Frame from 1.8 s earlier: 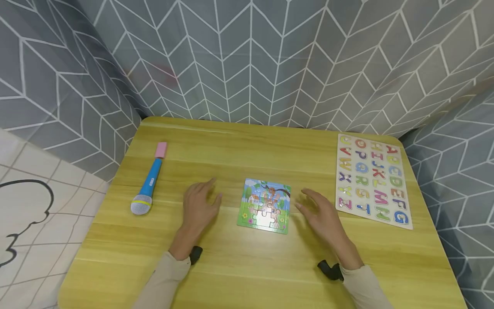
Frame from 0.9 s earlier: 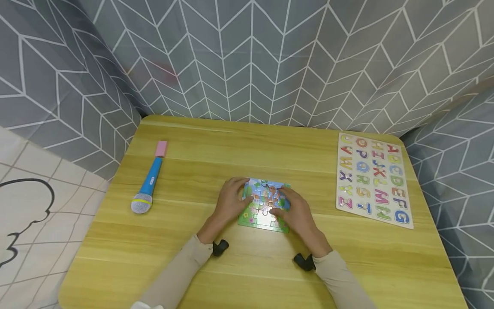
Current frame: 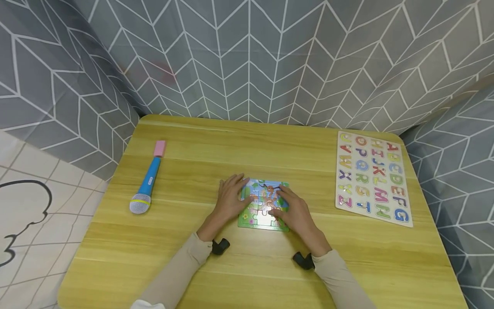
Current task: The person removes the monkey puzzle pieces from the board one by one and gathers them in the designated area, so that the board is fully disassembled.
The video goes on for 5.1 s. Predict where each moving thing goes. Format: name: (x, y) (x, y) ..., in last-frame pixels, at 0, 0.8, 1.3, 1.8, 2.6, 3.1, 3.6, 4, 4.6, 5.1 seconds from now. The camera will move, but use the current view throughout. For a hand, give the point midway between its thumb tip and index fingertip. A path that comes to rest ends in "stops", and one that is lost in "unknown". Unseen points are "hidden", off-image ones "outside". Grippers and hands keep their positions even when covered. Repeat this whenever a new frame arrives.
right hand: (271, 202) (272, 202) (271, 202) (271, 202) (271, 201) (265, 200) (260, 202) unknown

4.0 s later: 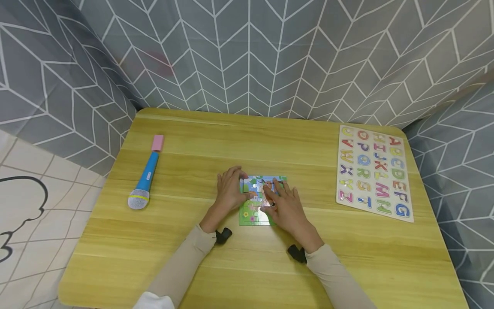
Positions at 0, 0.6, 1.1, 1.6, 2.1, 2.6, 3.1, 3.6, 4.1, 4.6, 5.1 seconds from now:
blue and green corner puzzle piece: (251, 185) (251, 184) (251, 184) (251, 184) (251, 184) (252, 183) (252, 184) (254, 184) (253, 183) (257, 183) (285, 182)

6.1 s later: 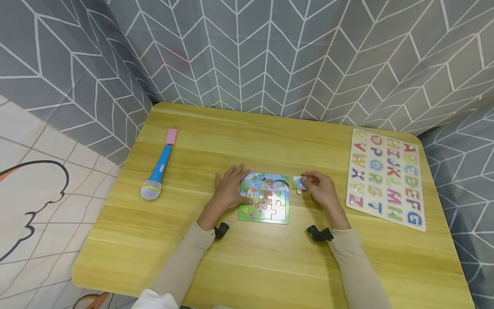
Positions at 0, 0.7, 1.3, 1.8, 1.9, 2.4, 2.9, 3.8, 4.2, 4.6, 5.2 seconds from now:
right hand: (301, 178) (299, 181) (293, 181) (280, 186) (278, 188) (274, 196) stops

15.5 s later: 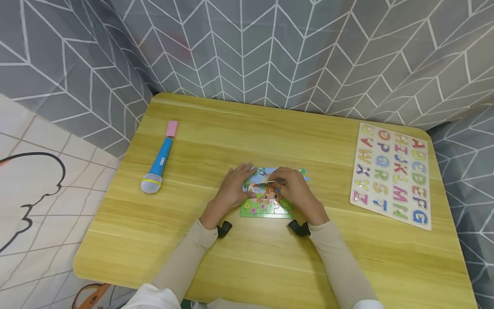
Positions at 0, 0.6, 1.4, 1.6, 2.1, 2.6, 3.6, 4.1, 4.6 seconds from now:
blue puzzle piece with branch: (266, 179) (272, 173) (319, 177) (318, 178) (311, 177) (310, 178) (311, 180) (310, 178) (318, 183)
right hand: (267, 185) (276, 173) (324, 168) (324, 170) (302, 176) (299, 179) (308, 182) (303, 178) (278, 181)

